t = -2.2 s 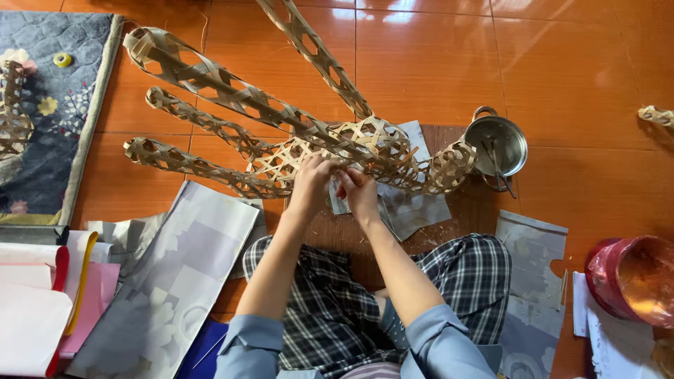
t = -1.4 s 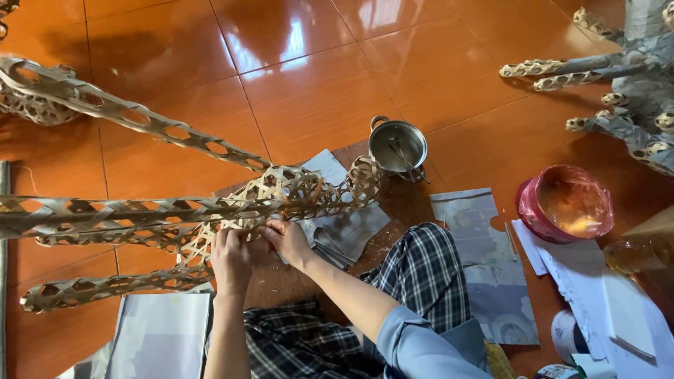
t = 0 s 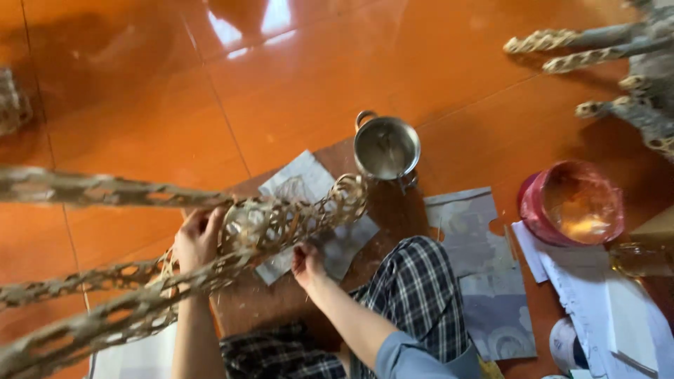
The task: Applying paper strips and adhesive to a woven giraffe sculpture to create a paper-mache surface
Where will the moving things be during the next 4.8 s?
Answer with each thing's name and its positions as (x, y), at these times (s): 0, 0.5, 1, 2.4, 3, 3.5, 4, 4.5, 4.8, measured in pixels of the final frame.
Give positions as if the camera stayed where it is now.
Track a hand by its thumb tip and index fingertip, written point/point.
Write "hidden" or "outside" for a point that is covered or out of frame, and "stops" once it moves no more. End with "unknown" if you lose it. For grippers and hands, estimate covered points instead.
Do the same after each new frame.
woven bamboo giraffe frame: (232, 237) (166, 277) (234, 289) (222, 322) (233, 293) (228, 290) (211, 306) (208, 300) (213, 299)
grey pasted paper sheet: (332, 240) (288, 246) (399, 230) (258, 278) (285, 261) (274, 261) (251, 277) (249, 276) (257, 272)
left hand: (222, 208)/(218, 211) (133, 259)/(136, 264) (252, 251)/(246, 250) (236, 294)/(226, 281) (227, 271)/(225, 272) (231, 275)/(225, 273) (224, 280)/(221, 278) (212, 268)/(176, 256) (235, 239)/(233, 228)
right hand: (300, 245)/(299, 247) (288, 274)/(289, 265) (400, 251)/(405, 249) (277, 312)/(271, 311) (318, 228)/(318, 202) (294, 228)/(305, 213) (270, 291)/(249, 266) (276, 305)/(263, 268) (272, 301)/(267, 267)

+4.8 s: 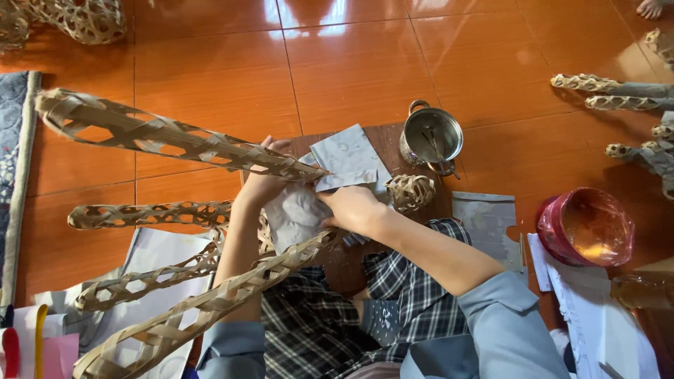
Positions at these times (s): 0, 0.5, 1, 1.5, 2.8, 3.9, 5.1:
woven bamboo giraffe frame: (269, 216) (272, 215) (274, 211) (274, 198) (269, 219) (288, 227) (277, 234)
grey pasted paper sheet: (307, 205) (314, 202) (313, 190) (311, 181) (319, 204) (393, 188) (334, 216)
left hand: (296, 173)/(296, 163) (295, 169)/(295, 152) (309, 218)/(299, 187) (304, 175)/(307, 163) (308, 180)/(292, 161) (293, 186)/(291, 188) (290, 211)/(291, 204)
right hand: (322, 227)/(321, 199) (318, 222)/(332, 203) (318, 224)/(334, 201) (316, 201)/(314, 168) (347, 198)/(338, 189) (475, 151)/(465, 140) (293, 227)/(280, 232)

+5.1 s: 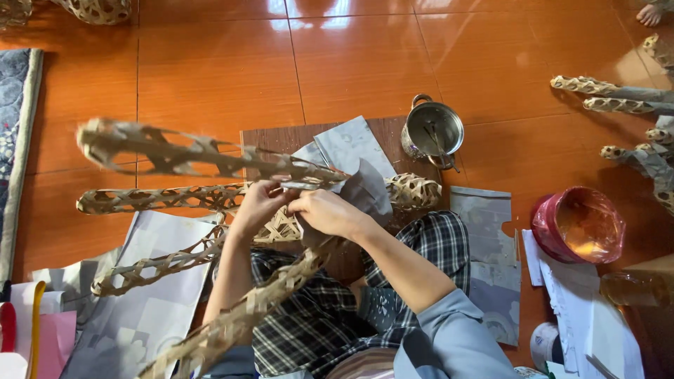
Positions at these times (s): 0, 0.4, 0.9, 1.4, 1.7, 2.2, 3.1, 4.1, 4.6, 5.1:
woven bamboo giraffe frame: (286, 216) (282, 206) (283, 198) (282, 198) (280, 195) (282, 196) (285, 203) (282, 191) (287, 174) (288, 163)
grey pasted paper sheet: (342, 200) (325, 197) (325, 190) (330, 189) (317, 184) (322, 187) (319, 191) (324, 180) (320, 167) (318, 150)
left hand: (300, 193)/(300, 187) (277, 184)/(283, 186) (285, 171)/(284, 180) (284, 175)/(281, 184) (287, 175)/(285, 188) (282, 170)/(269, 162) (322, 167)/(329, 157) (321, 181)/(320, 167) (310, 145)/(315, 156) (302, 145)/(304, 159)
right hand: (302, 210)/(289, 215) (304, 211)/(285, 207) (369, 161)/(364, 171) (377, 159)/(382, 161) (347, 176)/(348, 174) (330, 207)/(321, 171) (320, 211)/(321, 178) (330, 204)/(324, 171) (325, 180)/(327, 142) (330, 144)/(330, 120)

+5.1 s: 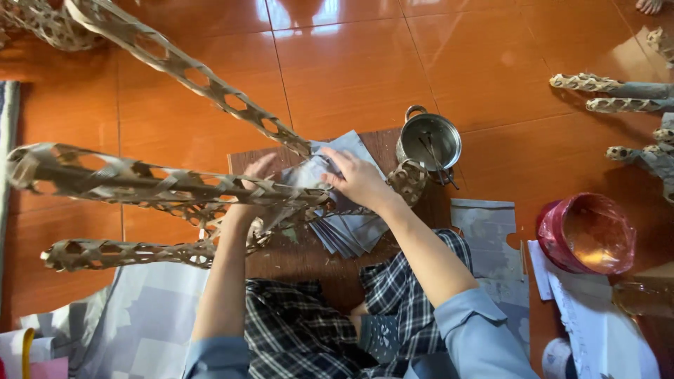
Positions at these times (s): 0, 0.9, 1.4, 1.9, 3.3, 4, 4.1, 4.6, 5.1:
woven bamboo giraffe frame: (276, 200) (274, 209) (267, 209) (267, 210) (280, 242) (286, 249) (285, 249) (295, 247) (318, 271)
grey pasted paper sheet: (307, 184) (296, 188) (292, 193) (294, 193) (333, 235) (337, 240) (330, 244) (344, 245) (346, 254)
left hand: (289, 182)/(294, 192) (327, 217)/(321, 202) (346, 233)/(335, 213) (310, 224)/(318, 229) (339, 224)/(324, 214) (337, 223)/(322, 210) (340, 223)/(325, 212) (342, 227)/(343, 201) (315, 235)/(323, 202)
right hand: (319, 177)/(319, 150) (318, 174)/(318, 150) (316, 171)/(316, 150) (318, 178)/(319, 156) (373, 203)/(372, 191) (364, 198)/(368, 187) (345, 229)/(344, 211) (352, 196)/(334, 209) (394, 277)/(399, 230)

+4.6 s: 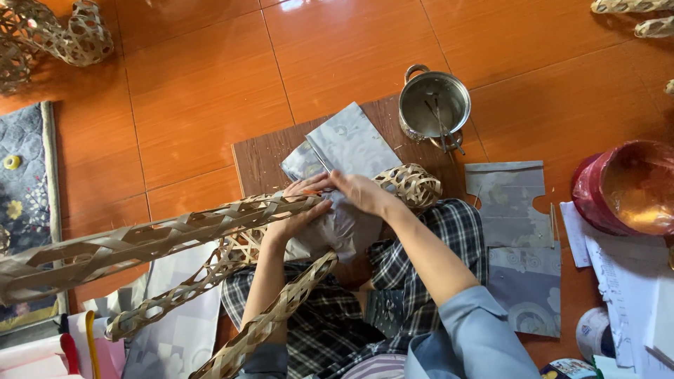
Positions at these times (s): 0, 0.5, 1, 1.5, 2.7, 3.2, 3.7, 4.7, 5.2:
woven bamboo giraffe frame: (286, 230) (276, 215) (242, 235) (244, 236) (253, 224) (254, 226) (247, 219) (270, 195) (205, 134)
grey pasted paper sheet: (337, 223) (301, 195) (256, 218) (250, 214) (257, 208) (261, 207) (251, 199) (239, 188) (180, 135)
left hand: (333, 206)/(334, 178) (262, 224)/(277, 188) (185, 319)/(212, 246) (177, 325)/(202, 253) (169, 303)/(196, 244) (166, 304)/(190, 249) (144, 301)/(170, 247) (199, 208)/(203, 195) (209, 206)/(224, 195)
right hand: (337, 174)/(328, 187) (368, 257)/(375, 208) (317, 310)/(322, 285) (321, 294)/(321, 295) (304, 302)/(301, 309) (309, 306)/(300, 315) (320, 315)/(299, 323) (341, 268)/(328, 254) (241, 185)/(250, 176)

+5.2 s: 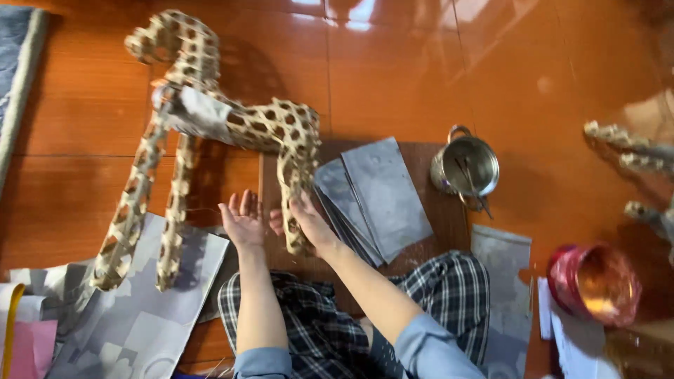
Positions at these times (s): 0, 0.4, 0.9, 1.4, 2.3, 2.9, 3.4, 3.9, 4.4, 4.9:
stack of grey patterned paper sheets: (374, 200) (373, 197) (372, 209) (370, 212) (359, 214) (364, 205) (362, 204) (365, 205) (355, 202) (357, 205)
metal tongs: (473, 186) (473, 186) (473, 186) (473, 186) (480, 182) (469, 186) (455, 194) (348, 219) (358, 266) (379, 271)
left hand: (217, 204)/(234, 195) (224, 223)/(246, 237) (353, 268)/(350, 266) (351, 252)/(349, 257) (339, 257)/(328, 247) (337, 249)/(331, 247) (345, 244)/(328, 237) (340, 242)/(337, 239) (329, 238)/(330, 233) (322, 243)/(320, 237)
right hand: (286, 198)/(285, 187) (375, 240)/(381, 227) (376, 252)/(368, 241) (349, 269)/(345, 262) (487, 201)/(489, 190) (471, 209)/(467, 201) (450, 225)/(442, 218) (370, 257)/(360, 233) (376, 315)/(367, 284) (393, 322)/(386, 291)

